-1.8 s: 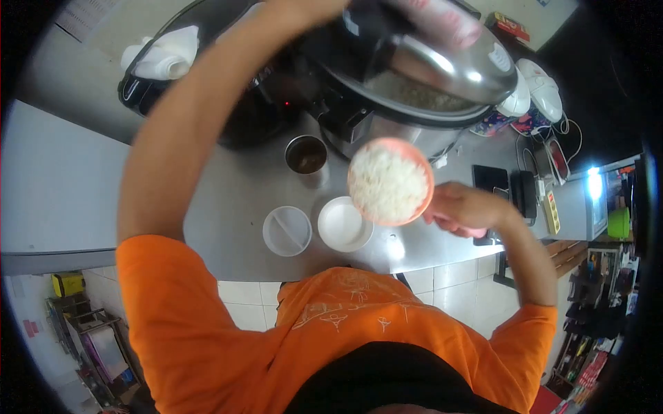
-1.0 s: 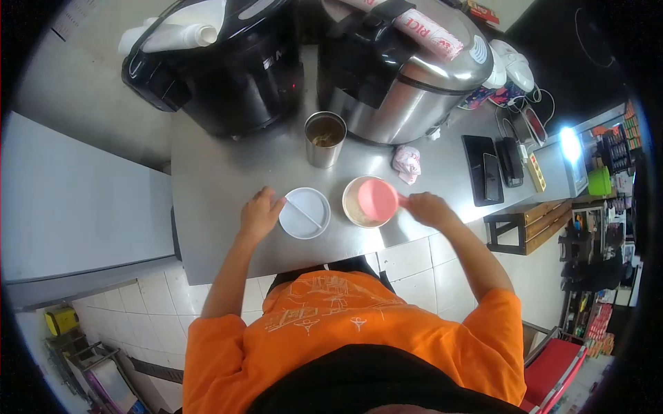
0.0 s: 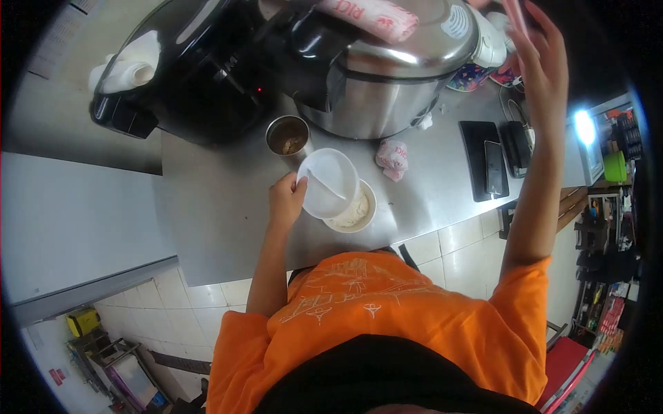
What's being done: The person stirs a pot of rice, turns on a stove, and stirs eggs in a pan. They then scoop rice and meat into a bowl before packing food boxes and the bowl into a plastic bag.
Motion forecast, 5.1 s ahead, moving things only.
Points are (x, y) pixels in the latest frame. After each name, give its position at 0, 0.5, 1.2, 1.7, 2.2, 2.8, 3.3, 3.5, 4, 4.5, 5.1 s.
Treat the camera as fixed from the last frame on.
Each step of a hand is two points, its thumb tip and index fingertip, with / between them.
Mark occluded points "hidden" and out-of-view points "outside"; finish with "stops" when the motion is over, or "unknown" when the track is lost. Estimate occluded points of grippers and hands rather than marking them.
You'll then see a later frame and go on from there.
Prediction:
pink rice scoop: (512, 14) (424, 21) outside stops
blue and white paper bowl: (351, 208) (351, 208) (351, 208) (481, 264) (491, 211) (484, 159) (484, 108) (500, 98) (530, 33) (541, 13) (539, 15)
white divided plastic tray: (327, 183) (346, 199) (377, 215) (508, 272) (518, 210) (515, 148) (514, 100) (531, 90) (558, 36) (558, 16) (562, 21)
white rice cooker lid: (518, 41) (518, 41) (518, 41) (518, 41) (518, 41) (518, 41) (512, 53) (516, 49) (515, 18) (513, 9) (513, 9)
red measuring scoop: hidden hidden (548, 115) (548, 115) (548, 115) (548, 115) (548, 115) (548, 115) (548, 115) (549, 115) (556, 68)
left hand: (304, 180)/(298, 187) (322, 191)/(311, 197) (361, 194)/(355, 196) (517, 254)/(517, 250) (518, 194)/(510, 194) (506, 141)/(499, 138) (506, 95)/(496, 94) (525, 87)/(514, 84) (552, 28)/(540, 25) (554, 9)/(543, 6) (556, 12)/(544, 8)
right hand: (518, 33)/(516, 13) (474, 9)/outside (450, 313)/(459, 311) (521, 287)/(523, 283) (577, 133)/(574, 126) (505, 22)/(506, 25) (521, 46)/(519, 46) (534, 38)/(534, 43) (555, 7)/(546, 10) (556, 126)/(557, 125) (571, 81)/(571, 81)

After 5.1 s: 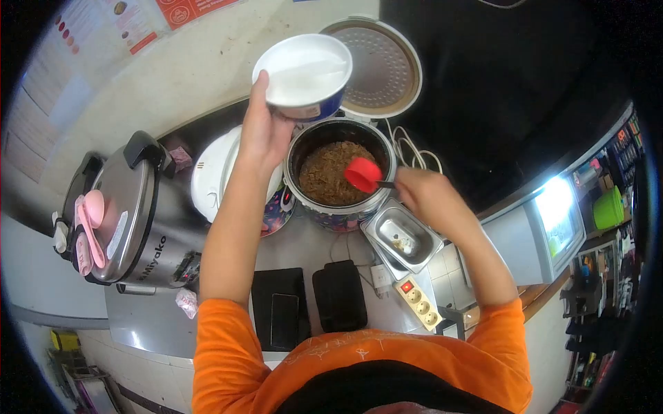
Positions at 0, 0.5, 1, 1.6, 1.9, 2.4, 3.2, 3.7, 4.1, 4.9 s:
blue and white paper bowl: (305, 83) (240, 177) (263, 229) (271, 238) (277, 238) (285, 238) (296, 236) (299, 243) (300, 244) (272, 256)
white divided plastic tray: (302, 69) (237, 171) (260, 227) (269, 237) (275, 236) (283, 237) (294, 234) (297, 242) (298, 244) (271, 256)
red measuring scoop: (364, 175) (330, 160) (322, 179) (315, 166) (311, 172) (310, 181) (304, 176) (274, 219) (277, 230) (398, 247)
left hand: (262, 72)/(286, 68) (199, 182)/(221, 166) (228, 237)/(245, 224) (241, 248)/(257, 235) (248, 247)/(263, 234) (256, 247)/(268, 238) (264, 236)/(277, 230) (262, 244)/(275, 235) (263, 245)/(276, 234) (236, 264)/(255, 249)
right hand: (401, 189)/(403, 187) (335, 168)/(337, 166) (336, 181)/(337, 179) (324, 164)/(328, 166) (323, 169)/(326, 170) (325, 175)/(328, 175) (341, 164)/(343, 170) (323, 225)/(313, 218) (331, 240)/(324, 234) (417, 242)/(420, 239)

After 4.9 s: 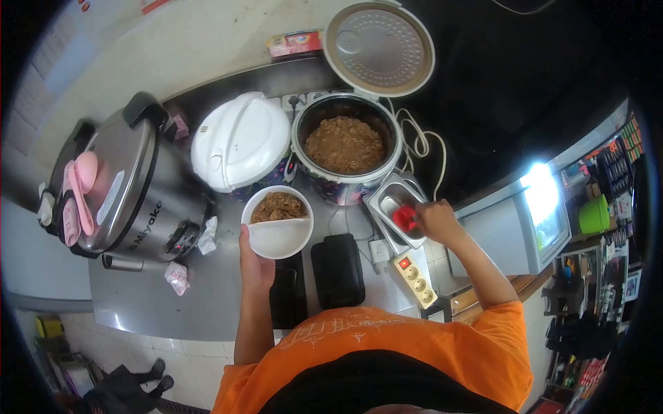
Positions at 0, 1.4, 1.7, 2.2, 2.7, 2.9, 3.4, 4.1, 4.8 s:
blue and white paper bowl: (278, 223) (260, 290) (286, 293) (477, 402) (516, 408) outside outside hidden hidden
white divided plastic tray: (278, 221) (260, 289) (290, 288) (479, 401) (516, 409) outside outside hidden hidden
red measuring scoop: (405, 217) (341, 277) (341, 277) hidden hidden hidden hidden hidden hidden
left hand: (242, 228)/(261, 214) (235, 278)/(248, 268) (263, 269)/(282, 264) (480, 380)/(480, 380) (523, 392)/(518, 396) (530, 409)/(523, 412) (551, 412)/(544, 413) (550, 369)/(548, 365) (546, 385)/(546, 380)
right hand: (420, 216)/(423, 213) (367, 208)/(365, 194) (370, 311)/(373, 305) outside outside outside outside unknown

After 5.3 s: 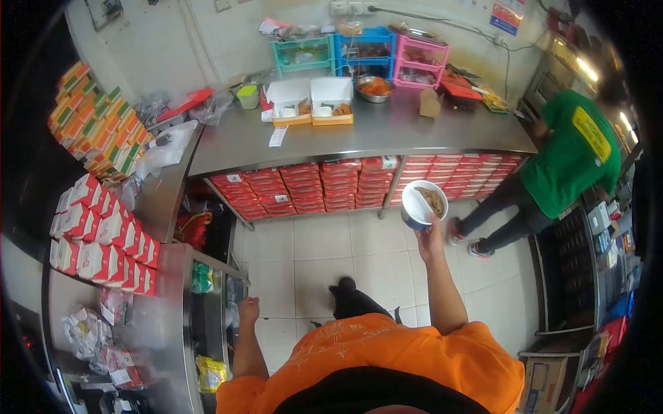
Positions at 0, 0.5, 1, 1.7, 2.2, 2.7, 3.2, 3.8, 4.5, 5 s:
blue and white paper bowl: (423, 206) (401, 131) (400, 120) stops
white divided plastic tray: (425, 202) (408, 134) (412, 126) (399, 112) stops
paper order receipt: (278, 136) (278, 136) (278, 136) (252, 122) (245, 92) (240, 97) (276, 137) (277, 138) (270, 135) (260, 112)
black pen: hidden hidden hidden (280, 83) (280, 83) (293, 101) (293, 84) (278, 130) (293, 134) (295, 138)
yellow and white food box: (290, 106) (290, 106) (290, 106) (290, 106) (295, 114) (299, 119) (299, 119) (299, 119) (299, 119) (302, 126)
left hand: (258, 300)/(254, 302) (274, 278)/(271, 284) (252, 136)/(253, 140) (251, 123)/(252, 121) (240, 94)/(238, 87) (239, 99)/(233, 89) (274, 139)/(271, 129) (275, 146)/(271, 130) (267, 137)/(263, 126) (255, 110)/(254, 103)
right hand: (434, 213)/(426, 209) (411, 133)/(408, 137) (413, 127)/(410, 133) (286, 83)/(288, 74) (284, 91)/(289, 95) (292, 100)/(295, 100) (285, 91)/(287, 91) (277, 132)/(277, 130) (299, 134)/(292, 130) (298, 124)/(297, 120)

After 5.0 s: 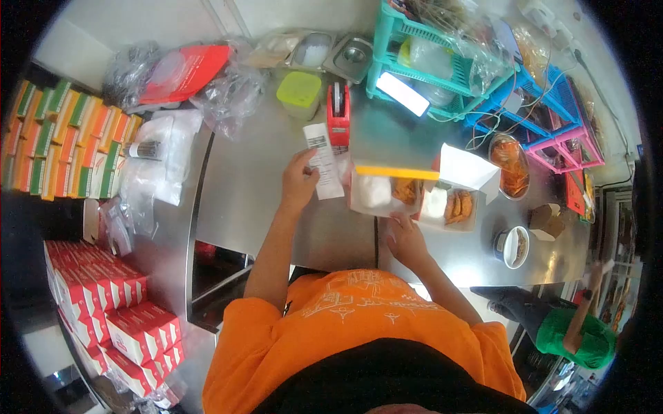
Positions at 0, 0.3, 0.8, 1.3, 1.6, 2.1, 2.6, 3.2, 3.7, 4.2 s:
paper order receipt: (323, 160) (338, 170) (343, 179) (332, 171) (331, 181) (319, 174) stops
yellow and white food box: (387, 190) (388, 194) (392, 194) (392, 194) (392, 194) (378, 197) (391, 196) (377, 193) (376, 211) (385, 204)
left hand: (317, 172)/(315, 151) (330, 173)/(332, 156) (331, 186)/(333, 165) (317, 176)/(322, 153) (319, 178)/(322, 155) (343, 191)/(347, 160) (368, 192)/(380, 157) (350, 188)/(348, 180) (375, 249)/(350, 222) (388, 267)/(371, 231)
right hand: (391, 235)/(391, 221) (379, 211)/(382, 201) (326, 136)/(354, 116) (332, 125)/(357, 123) (330, 143)/(344, 138) (386, 87)/(390, 77) (418, 115)/(417, 110) (510, 10)/(508, 12) (508, 21)/(511, 18) (395, 250)/(397, 225)

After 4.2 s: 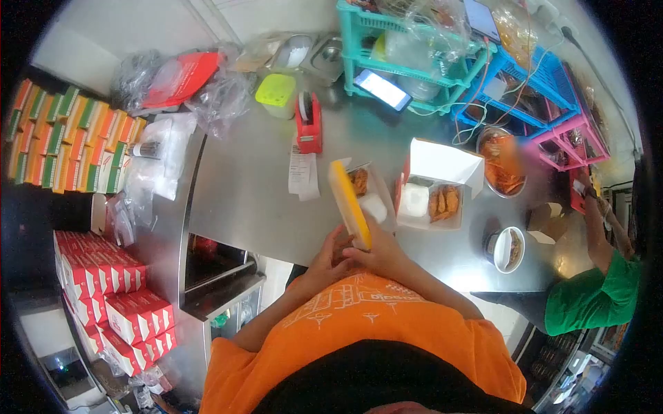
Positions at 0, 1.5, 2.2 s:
yellow and white food box: (360, 200) (334, 233) (281, 222)
left hand: (352, 262)/(337, 225) (316, 236)/(302, 219) (297, 223)/(293, 217)
right hand: (355, 245)/(359, 219) (351, 224)/(351, 206) (439, 148)/(450, 140)

